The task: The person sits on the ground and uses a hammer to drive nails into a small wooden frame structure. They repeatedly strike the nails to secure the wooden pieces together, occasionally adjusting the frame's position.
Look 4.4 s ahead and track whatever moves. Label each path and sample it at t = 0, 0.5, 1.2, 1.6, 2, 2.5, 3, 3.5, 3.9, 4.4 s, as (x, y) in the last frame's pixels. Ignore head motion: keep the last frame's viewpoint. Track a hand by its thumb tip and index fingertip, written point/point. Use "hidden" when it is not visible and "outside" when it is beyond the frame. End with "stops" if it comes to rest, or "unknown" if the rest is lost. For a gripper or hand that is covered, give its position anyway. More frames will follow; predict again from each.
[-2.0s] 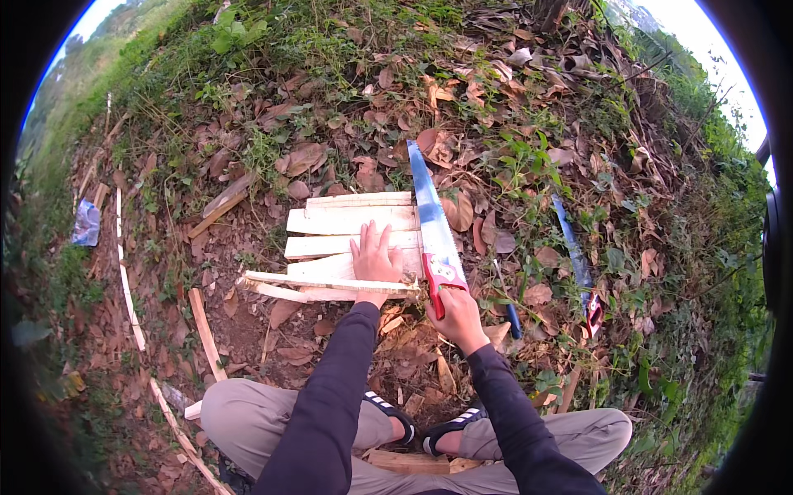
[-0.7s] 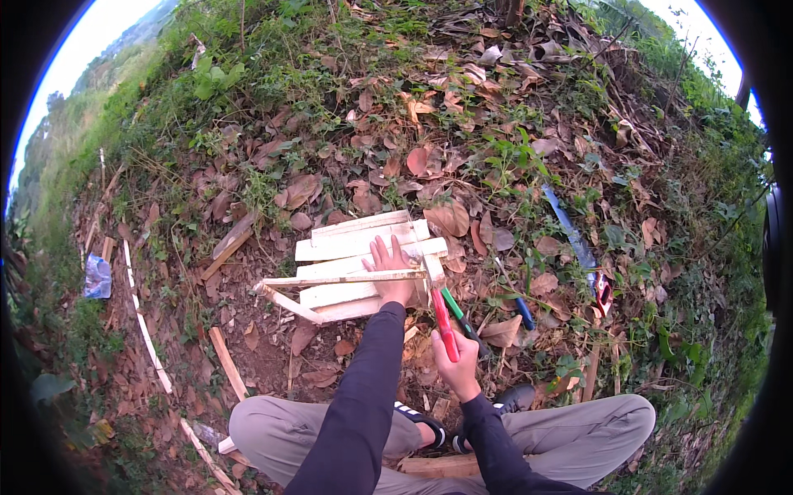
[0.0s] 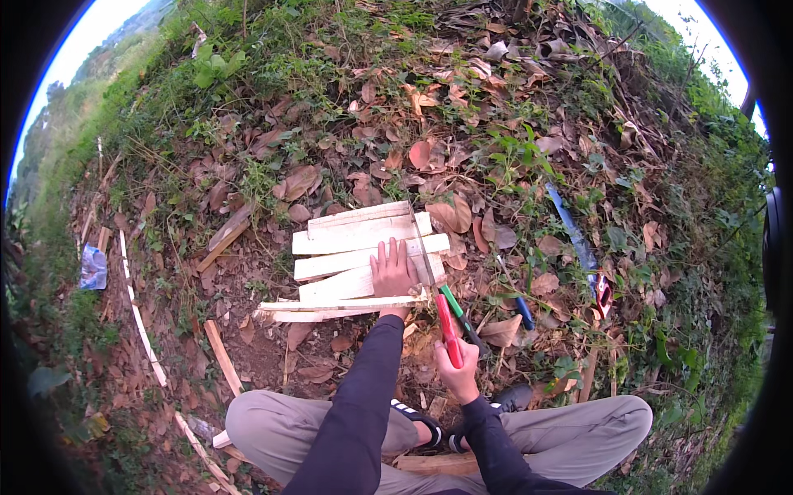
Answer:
red-handled hand saw: (434, 280) (439, 307) (432, 278) (438, 296) (440, 294) (429, 268) (443, 285) (439, 264) (438, 268) (454, 317)
right hand: (438, 344)/(444, 354) (443, 373)/(448, 381) (434, 337)/(440, 346) (443, 364)/(448, 372) (443, 364)/(449, 373) (426, 337)/(432, 349) (447, 354)/(459, 371) (451, 319)/(455, 329) (445, 322)/(454, 335) (451, 378)/(464, 393)

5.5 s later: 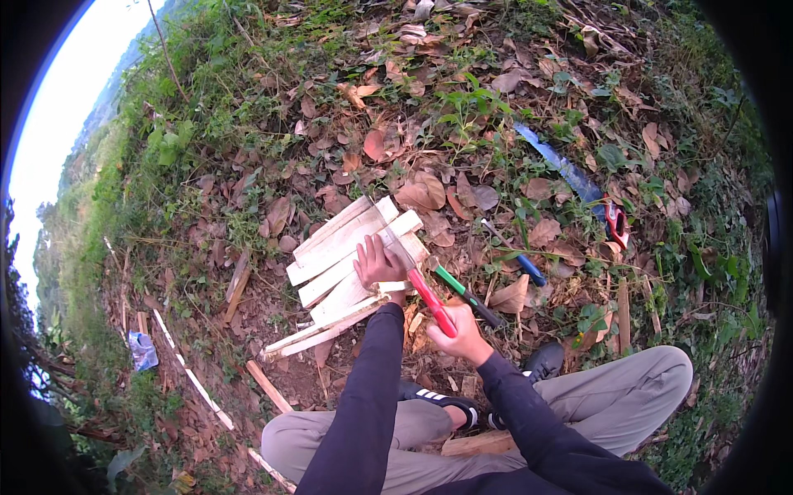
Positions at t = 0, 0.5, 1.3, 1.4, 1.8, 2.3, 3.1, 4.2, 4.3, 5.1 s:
red-handled hand saw: (410, 269) (425, 289) (415, 279) (431, 289) (430, 292) (433, 296) (413, 276) (430, 290) stops
left hand: (386, 252)/(377, 233) (384, 252)/(374, 235) (385, 249)/(375, 233) (387, 249)/(376, 232) (384, 248)/(374, 232) (387, 248)/(376, 231) (386, 245)/(377, 228) (369, 279)/(360, 264) (362, 287)/(341, 256) (299, 279)/(312, 283)
right hand: (432, 328)/(449, 331) (454, 362)/(464, 365) (445, 348)/(458, 352) (459, 355)/(472, 360) (456, 358)/(471, 364) (460, 358)/(474, 363) (430, 345)/(445, 352) (452, 345)/(468, 351) (452, 343)/(468, 349) (448, 329)/(465, 332)

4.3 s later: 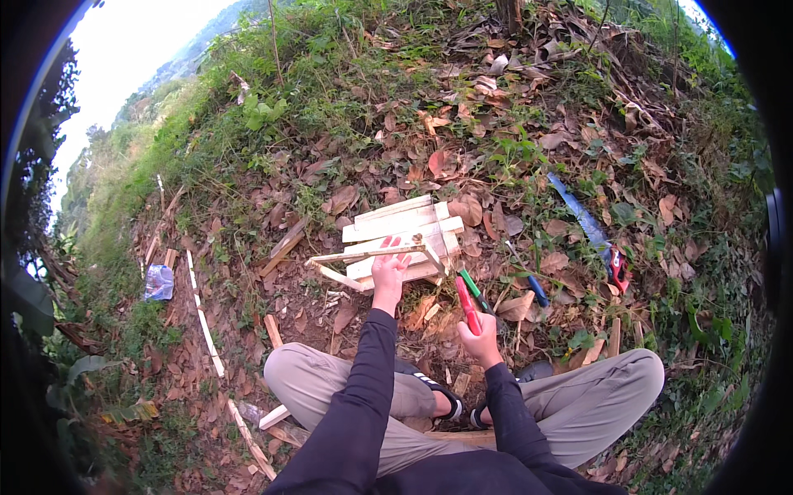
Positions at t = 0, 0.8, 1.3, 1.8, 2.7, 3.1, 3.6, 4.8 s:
red-handled hand saw: (455, 272) (456, 272) (459, 270) (446, 278) (453, 272) (453, 274) (451, 279) (465, 248)
left hand: (401, 265)/(391, 237) (352, 244)/(363, 249) (355, 251)/(367, 258) (382, 282)/(390, 277) (392, 234)/(423, 231) (437, 237)/(439, 246) (431, 234)/(433, 243) (431, 232)/(419, 215)
right hand: (461, 324)/(472, 333) (461, 311)/(474, 319) (467, 317)/(480, 324) (458, 341)/(467, 346) (457, 320)/(469, 328) (458, 324)/(469, 332) (450, 324)/(460, 333) (480, 298)/(487, 303)

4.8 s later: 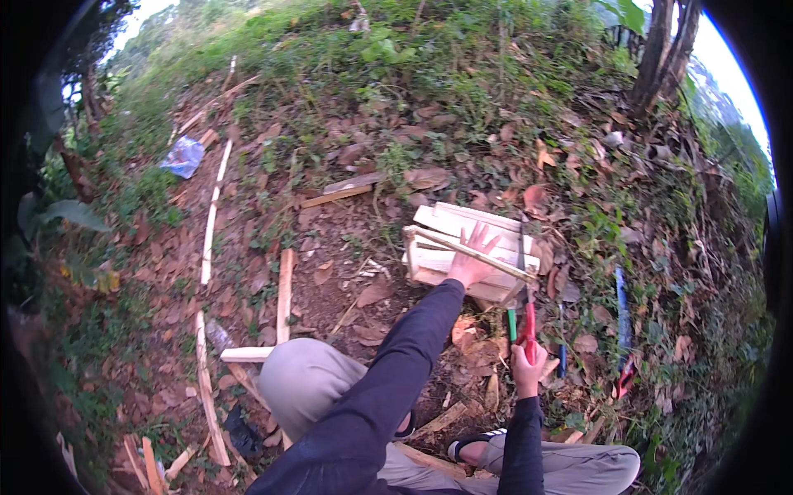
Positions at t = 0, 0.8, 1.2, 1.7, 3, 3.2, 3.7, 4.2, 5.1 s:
red-handled hand saw: (529, 295) (522, 304) (514, 308) (516, 315) (502, 328) (501, 361) (503, 372) (499, 364) (553, 345)
small slatted wooden frame: (471, 251) (463, 254) (461, 252) (463, 252) (453, 250) (463, 252) stops
left hand: (501, 259)/(498, 236) (498, 270)/(496, 250) (489, 272)/(492, 253) (491, 274)/(495, 251) (483, 272)/(485, 257) (498, 272)/(501, 255) stops
right hand: (517, 346)/(520, 355) (509, 349)/(505, 360) (492, 351)/(495, 366) (493, 357)/(495, 371) (476, 386)/(479, 391) (477, 418)/(478, 423) (477, 434)/(480, 438) (470, 429)/(473, 428) (536, 402)/(537, 420)

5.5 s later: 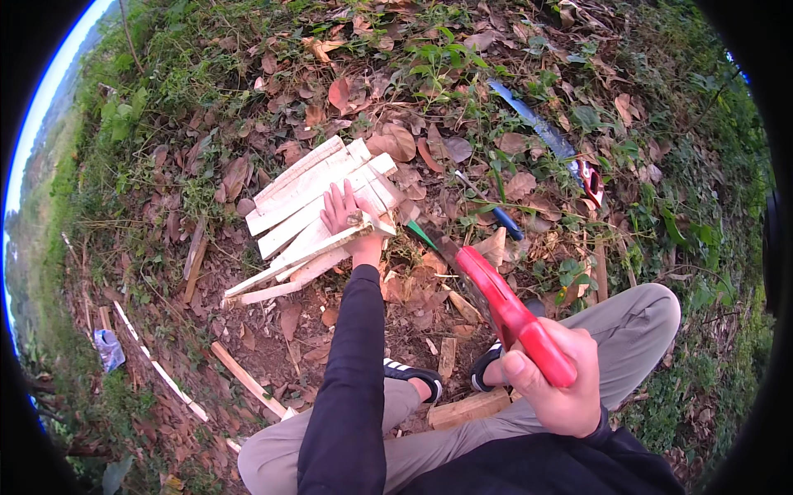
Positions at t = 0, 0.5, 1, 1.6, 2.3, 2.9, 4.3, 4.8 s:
red-handled hand saw: (461, 257) (438, 256) (405, 244) (398, 230) (384, 208) (409, 230) (403, 219) (415, 225)
left hand: (362, 201)/(347, 182) (363, 193)/(351, 184) (357, 203)/(348, 193) (357, 195)/(344, 181) (362, 205)/(352, 187) (373, 204)/(362, 187) (373, 199)/(363, 189) (376, 193)/(365, 183)
right hand: (507, 360)/(520, 361) (459, 321)/(463, 324) (432, 307)/(433, 307) (419, 292)/(424, 295) (407, 278)/(424, 286) (434, 301)/(449, 311) (427, 288)/(444, 296) (439, 297)/(450, 306)

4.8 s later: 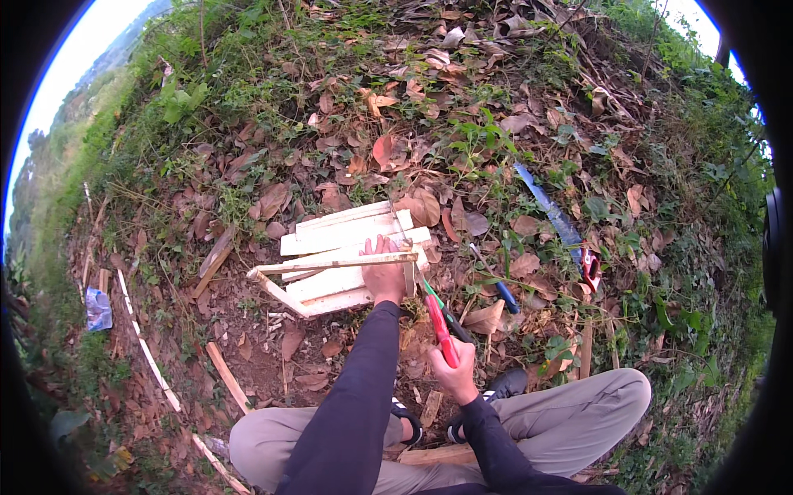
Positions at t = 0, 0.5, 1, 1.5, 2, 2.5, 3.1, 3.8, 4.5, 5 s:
red-handled hand saw: (425, 287) (423, 311) (424, 303) (414, 266) (423, 316) (423, 288) (421, 301) (420, 275) (421, 270) (417, 286)
right hand: (433, 353)/(441, 362) (433, 370)/(442, 379) (434, 364)/(444, 371) (425, 329)/(435, 340) (432, 369)/(442, 378) (429, 354)/(434, 360) (428, 359)/(438, 370) (434, 347)/(443, 357) (433, 340)/(443, 350) (429, 354)/(440, 363)

